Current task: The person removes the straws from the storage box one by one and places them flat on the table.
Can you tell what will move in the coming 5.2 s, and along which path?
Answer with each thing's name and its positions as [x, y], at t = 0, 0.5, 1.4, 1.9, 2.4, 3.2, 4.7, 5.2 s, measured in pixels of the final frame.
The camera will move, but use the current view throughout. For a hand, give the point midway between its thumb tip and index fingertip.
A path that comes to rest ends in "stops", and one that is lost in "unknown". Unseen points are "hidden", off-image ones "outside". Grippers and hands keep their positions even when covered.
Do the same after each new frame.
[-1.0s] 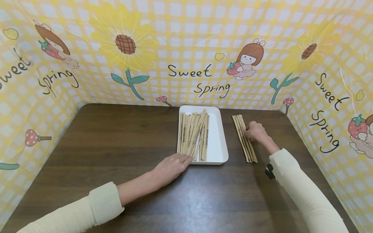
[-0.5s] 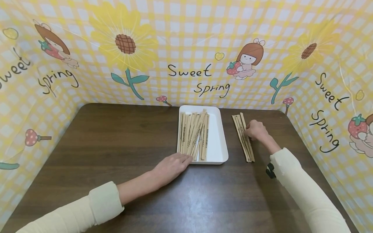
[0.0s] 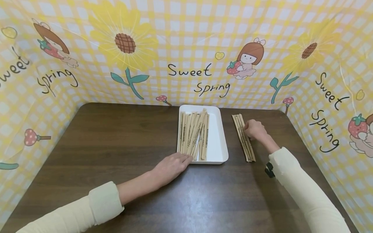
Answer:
paper-wrapped straw: [206, 137] [206, 137] [206, 137] [206, 137] [206, 137] [206, 137] [226, 131] [244, 135]
right hand: [240, 130] [236, 127] [209, 121] [205, 126] [202, 128] [201, 131] [220, 122] [236, 127]

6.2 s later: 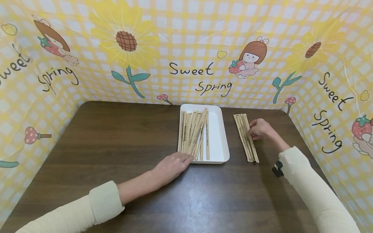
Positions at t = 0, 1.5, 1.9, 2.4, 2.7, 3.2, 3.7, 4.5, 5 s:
right hand: [242, 129] [241, 127] [231, 124] [216, 122] [210, 122] [204, 126] [200, 131] [203, 132] [205, 128]

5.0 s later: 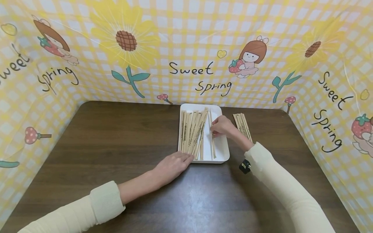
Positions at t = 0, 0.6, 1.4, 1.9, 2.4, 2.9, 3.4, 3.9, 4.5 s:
paper-wrapped straw: [212, 133] [219, 132] [240, 133] [249, 135] [251, 135] [253, 137] [252, 138] [253, 138] hidden
right hand: [206, 128] [212, 124] [233, 126] [241, 128] [243, 130] [243, 130] [241, 131] [235, 127] [216, 122]

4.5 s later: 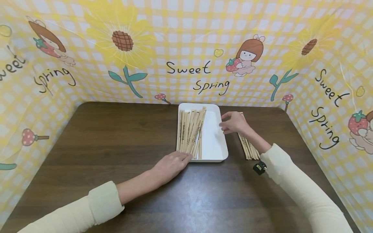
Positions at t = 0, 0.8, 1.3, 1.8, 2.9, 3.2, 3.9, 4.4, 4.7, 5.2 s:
paper-wrapped straw: [199, 134] [199, 134] [200, 133] [202, 134] [216, 131] [222, 130] [237, 134] [243, 134] stops
right hand: [214, 121] [200, 125] [196, 126] [195, 126] [211, 119] [215, 119] [229, 122] [233, 123] stops

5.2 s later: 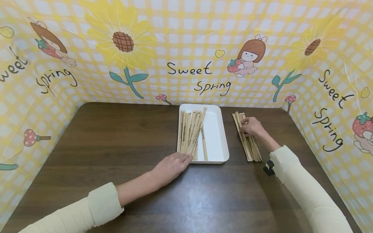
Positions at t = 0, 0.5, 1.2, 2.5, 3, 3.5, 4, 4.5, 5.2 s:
paper-wrapped straw: [199, 133] [199, 133] [199, 133] [199, 133] [198, 133] [198, 133] [199, 134] [205, 133] [225, 127]
right hand: [233, 126] [233, 127] [230, 121] [197, 123] [197, 123] [194, 124] [195, 122] [202, 117] [219, 110]

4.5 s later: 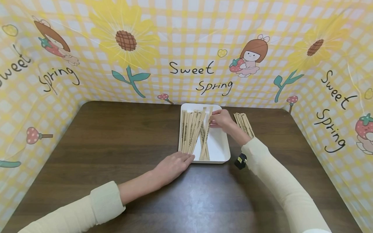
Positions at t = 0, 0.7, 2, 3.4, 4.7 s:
paper-wrapped straw: [206, 133] [227, 127] [249, 133] [250, 136] [250, 137]
right hand: [204, 117] [221, 110] [239, 119] [239, 121] [236, 119]

